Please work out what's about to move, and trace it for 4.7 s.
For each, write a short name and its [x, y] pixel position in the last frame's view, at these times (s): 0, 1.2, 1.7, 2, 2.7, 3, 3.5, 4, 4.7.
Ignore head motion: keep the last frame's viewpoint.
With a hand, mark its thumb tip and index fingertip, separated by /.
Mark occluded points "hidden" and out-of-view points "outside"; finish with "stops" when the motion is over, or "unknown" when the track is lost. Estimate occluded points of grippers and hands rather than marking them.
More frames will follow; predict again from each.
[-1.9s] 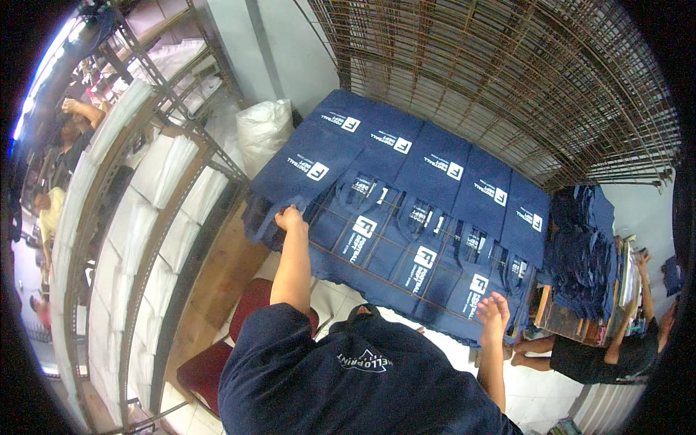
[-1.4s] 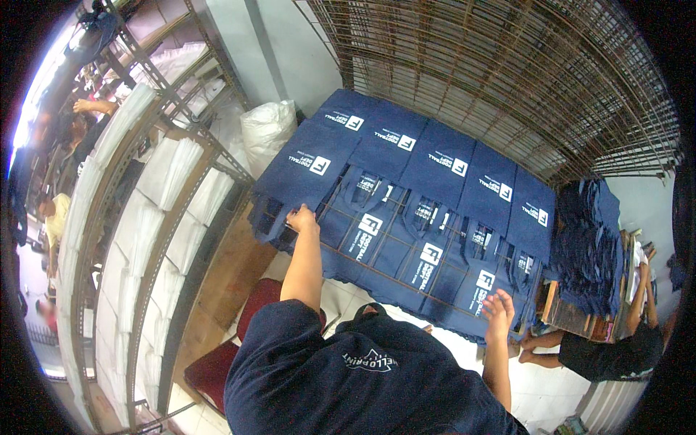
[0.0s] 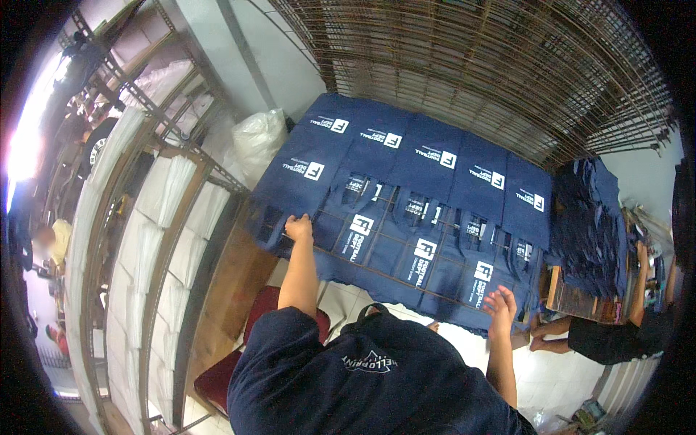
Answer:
navy tote bag with white logo: hidden [622, 229] [590, 293] [493, 233] [359, 179] [359, 196] [360, 193] stops
left hand: [304, 217]/[293, 217] [451, 280]/[446, 271] [531, 277]/[565, 294] [439, 224]/[453, 228] [318, 210]/[306, 198] [324, 219]/[309, 206] [319, 217]/[309, 206] [316, 215]/[308, 206] [312, 217]/[305, 208]
right hand: [498, 293]/[499, 288] [625, 255]/[626, 259] [614, 312]/[626, 280] [541, 245]/[538, 210] [391, 224]/[410, 199] [382, 238]/[400, 219] [383, 234]/[400, 216] [381, 233]/[399, 215] [377, 235]/[395, 218]

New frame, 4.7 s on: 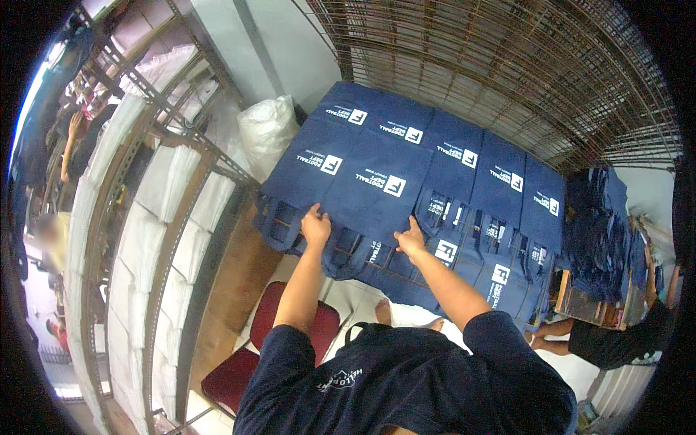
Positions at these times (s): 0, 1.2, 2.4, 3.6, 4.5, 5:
navy tote bag with white logo: hidden hidden hidden [653, 284] [626, 231] [653, 234]
left hand: [326, 215]/[318, 205] [304, 312]/[301, 312] [377, 321]/[375, 321] [381, 331]/[374, 323] [364, 350]/[353, 346] [445, 319]/[437, 313]
right hand: [394, 234]/[412, 216] [533, 313]/[542, 311] [518, 345]/[519, 345] [619, 299]/[618, 297] [623, 239]/[620, 240] [663, 239]/[663, 234]

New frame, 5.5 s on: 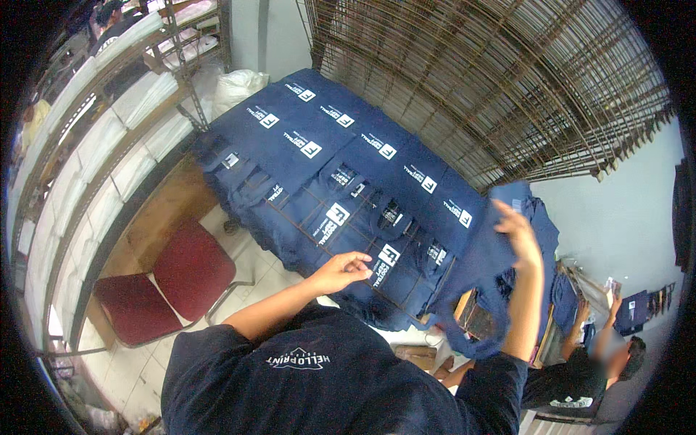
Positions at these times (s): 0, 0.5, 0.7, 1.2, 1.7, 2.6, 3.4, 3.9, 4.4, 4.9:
navy tote bag with white logo: [489, 250] [372, 147] [365, 160] [347, 183] stops
navy tote bag with white logo: hidden hidden hidden hidden hidden hidden [545, 293] [545, 285] [545, 332] [484, 253]
left hand: [369, 274]/[371, 261] [329, 199]/[334, 198] [317, 188]/[317, 180] [302, 192]/[301, 179] [298, 192]/[297, 180] [285, 195]/[280, 179] [343, 252]/[341, 238] [366, 277]/[365, 266] [494, 289]/[494, 326] [447, 219]/[445, 217]
right hand: [504, 227]/[496, 203] [425, 181]/[431, 154] [392, 211]/[406, 196] [363, 226]/[377, 220] [362, 227]/[375, 220] [400, 262]/[411, 256] [534, 309]/[543, 310] [553, 297]/[555, 295] [565, 365]/[571, 360] [527, 270]/[532, 253]

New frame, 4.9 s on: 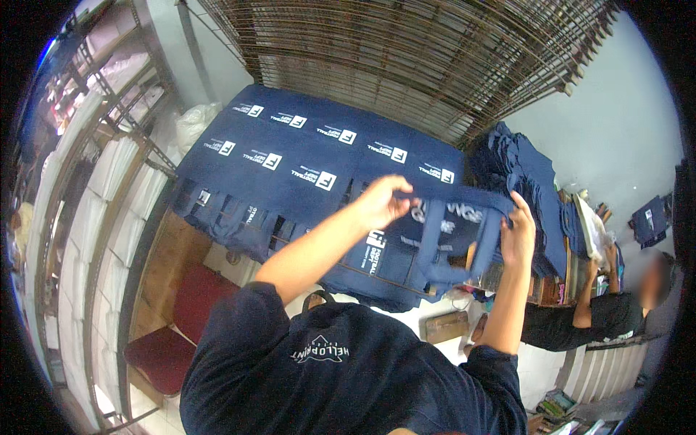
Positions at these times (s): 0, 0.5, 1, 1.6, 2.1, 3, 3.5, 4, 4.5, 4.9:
navy tote bag with white logo: [461, 209] [384, 192] [372, 206] [371, 207] [370, 206] [365, 203] stops
navy tote bag with white logo: hidden hidden hidden hidden hidden [588, 227] [559, 224] [566, 234] [580, 278] [502, 214]
left hand: [408, 188]/[406, 186] [339, 224]/[340, 203] [330, 231]/[326, 210] [326, 231]/[325, 214] [325, 231]/[323, 214] [302, 246]/[293, 229] [333, 268]/[323, 255] [406, 267]/[403, 253] [498, 262]/[515, 298] [430, 216]/[429, 201]
right hand: [514, 213]/[515, 193] [416, 246]/[418, 229] [397, 252]/[402, 238] [396, 252]/[402, 240] [396, 251]/[401, 239] [523, 257]/[525, 256] [544, 252]/[553, 250] [575, 248]/[572, 246] [589, 291]/[601, 267] [534, 231]/[537, 202]

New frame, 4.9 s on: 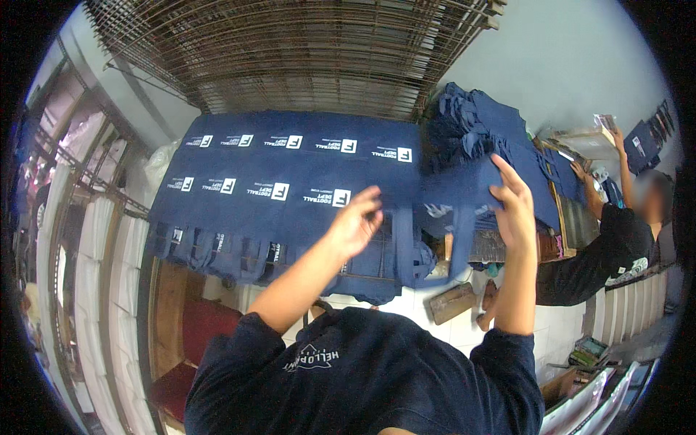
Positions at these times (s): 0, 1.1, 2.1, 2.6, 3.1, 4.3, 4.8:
navy tote bag with white logo: [448, 183] [388, 210] stops
navy tote bag with white logo: hidden hidden hidden hidden hidden [525, 149] [503, 172]
left hand: [375, 203]/[375, 187] [356, 247]/[354, 235] [354, 249]/[352, 236] [340, 264]/[336, 246] [357, 278]/[349, 255] [369, 301]/[365, 283] [494, 223]/[483, 190]
right hand: [495, 192]/[493, 158] [425, 249]/[427, 233] [421, 248]/[425, 234] [437, 260]/[442, 250] [476, 262]/[480, 256] [533, 160]/[537, 163] [496, 167]/[510, 169]

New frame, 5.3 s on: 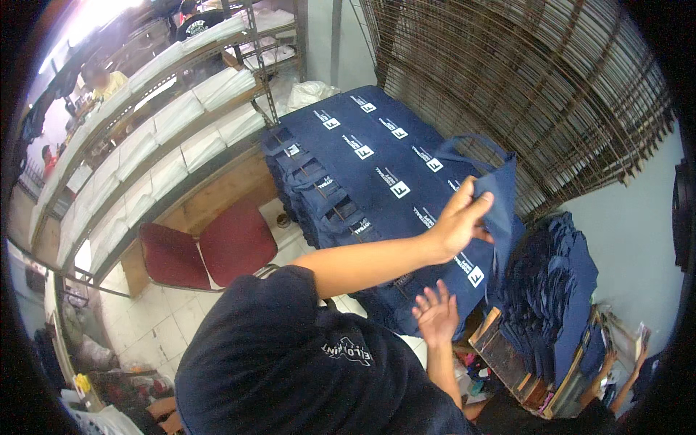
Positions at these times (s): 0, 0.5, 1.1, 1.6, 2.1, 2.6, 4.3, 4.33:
navy tote bag with white logo: [498, 207] [309, 135] [277, 93] [288, 128] [290, 128] [293, 125] [316, 148] [316, 148]
left hand: [490, 193]/[492, 189] [330, 109]/[336, 109] [252, 101]/[254, 103] [269, 154]/[259, 147] [270, 154]/[262, 146] [272, 153]/[262, 146] [319, 230]/[317, 221] [330, 228]/[329, 218]
right hand: [459, 298]/[446, 282] [412, 224]/[421, 211] [315, 161]/[341, 153] [311, 184]/[332, 177] [310, 185]/[331, 179] [308, 184]/[325, 182] [583, 309]/[598, 305] [588, 305]/[602, 297]

